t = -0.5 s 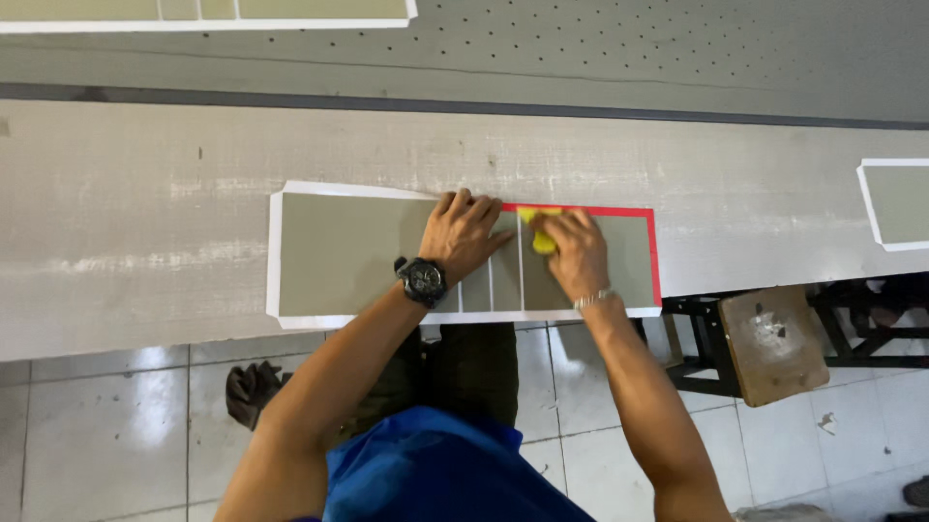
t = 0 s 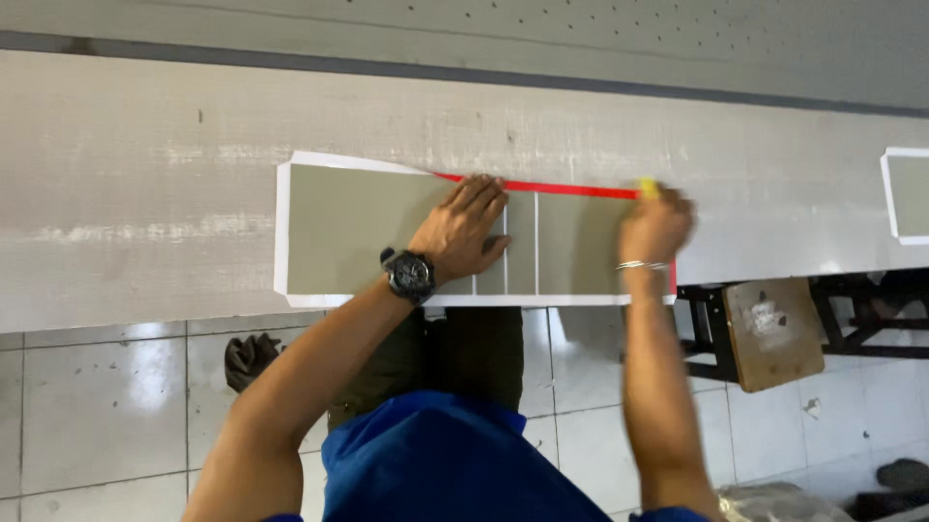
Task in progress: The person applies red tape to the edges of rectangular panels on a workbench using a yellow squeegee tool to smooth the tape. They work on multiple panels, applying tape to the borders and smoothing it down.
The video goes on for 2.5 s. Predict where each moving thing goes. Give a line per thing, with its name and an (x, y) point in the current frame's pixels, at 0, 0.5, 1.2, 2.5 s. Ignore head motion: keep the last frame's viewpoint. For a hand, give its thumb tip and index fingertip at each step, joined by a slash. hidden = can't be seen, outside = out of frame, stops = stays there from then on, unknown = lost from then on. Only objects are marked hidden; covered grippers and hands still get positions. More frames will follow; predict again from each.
yellow squeegee: (649, 191) (567, 181) (472, 189) (376, 182)
left hand: (509, 240)/(507, 194) (451, 236)/(435, 179) (415, 226)/(423, 203) (329, 205)/(333, 198)
right hand: (645, 199)/(650, 194) (557, 187)/(554, 177) (479, 199)/(465, 182) (392, 185)/(365, 174)

